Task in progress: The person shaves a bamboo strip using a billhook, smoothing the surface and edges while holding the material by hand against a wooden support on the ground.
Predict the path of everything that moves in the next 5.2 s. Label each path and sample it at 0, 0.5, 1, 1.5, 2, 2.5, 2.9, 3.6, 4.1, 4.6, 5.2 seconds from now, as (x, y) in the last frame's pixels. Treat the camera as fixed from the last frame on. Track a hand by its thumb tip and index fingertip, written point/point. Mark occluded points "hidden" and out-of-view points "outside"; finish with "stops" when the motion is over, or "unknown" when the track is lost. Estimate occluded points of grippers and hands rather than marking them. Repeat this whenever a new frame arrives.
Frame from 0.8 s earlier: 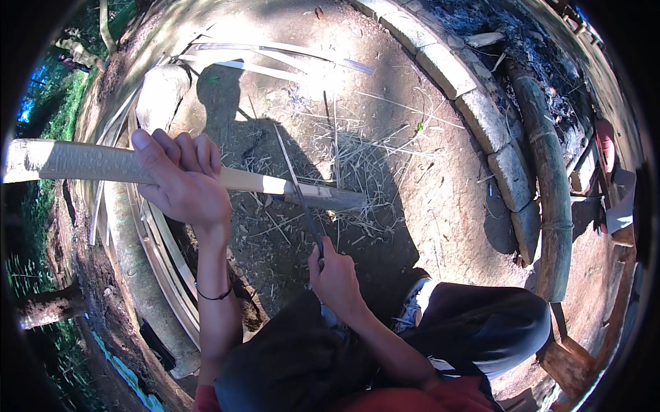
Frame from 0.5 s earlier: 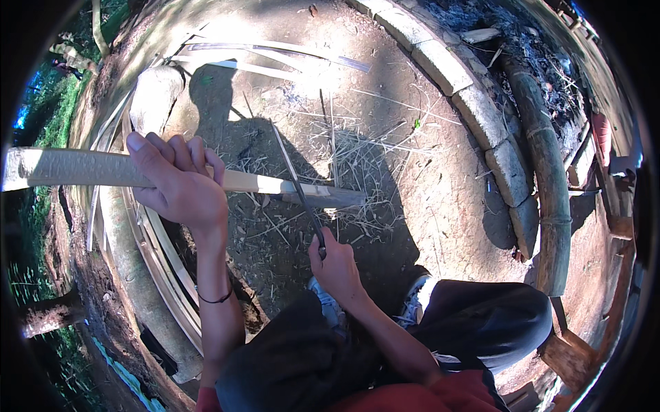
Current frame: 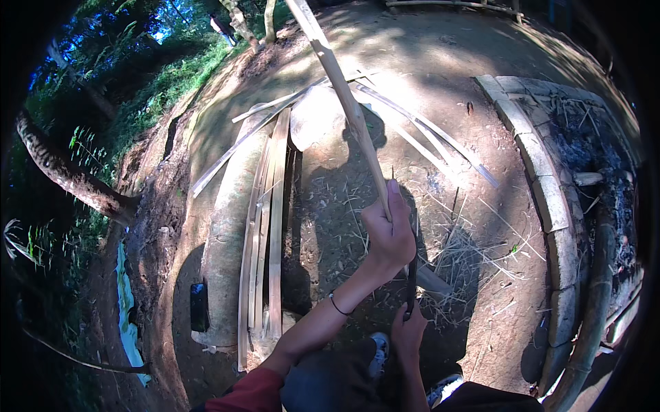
long pale bamboo strip: (369, 154) (351, 209) (365, 221) (374, 229) (368, 228) (370, 229) (364, 225) (366, 224) (365, 223) (375, 225) (369, 222)
dark-bladed billhook: (414, 263) (426, 265) (416, 264) (412, 265) (430, 280) (426, 274) (425, 272) (429, 272) (418, 270) (428, 276) (426, 282)
left hand: (396, 187)/(399, 219) (358, 182)/(367, 217) (368, 187)/(369, 224) (371, 189)/(372, 226) (367, 187)/(369, 224) (364, 190)/(367, 225) (357, 186)/(365, 220) (350, 182)/(361, 215) (356, 182)/(363, 215) (368, 183)/(372, 218) (358, 180)/(367, 215)

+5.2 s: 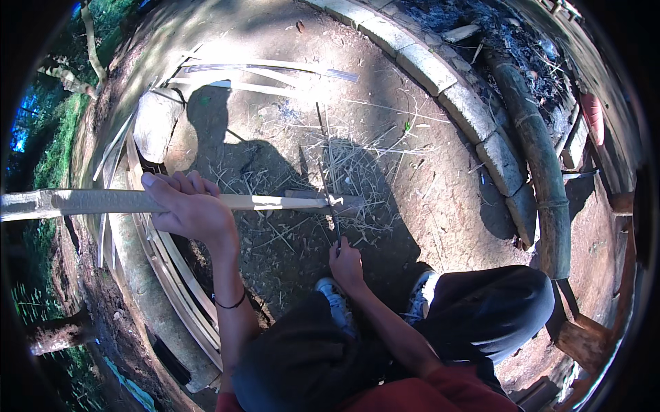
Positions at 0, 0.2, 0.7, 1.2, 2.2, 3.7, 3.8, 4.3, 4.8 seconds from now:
long pale bamboo strip: (180, 202) (176, 197) (177, 195) (172, 201) (182, 201) (109, 166) (121, 160) (169, 206) (189, 207)
dark-bladed billhook: (331, 207) (335, 203) (342, 211) (291, 206) (302, 193) (323, 195) (334, 193) (324, 203) (328, 206)
left hand: (143, 174)/(176, 197) (145, 171)/(177, 193) (147, 166)/(178, 186) (143, 174)/(173, 198) (158, 173)/(191, 203) (180, 159)/(208, 193) (184, 158)/(214, 193) (145, 178)/(182, 203) (156, 175)/(193, 204)
right hand: (335, 245)/(339, 246) (337, 244)/(338, 248) (346, 242)/(349, 243) (306, 255)/(310, 256) (313, 242)/(315, 242) (330, 238)/(334, 238) (334, 238)/(338, 238) (323, 243)/(326, 241) (329, 241)/(333, 241)

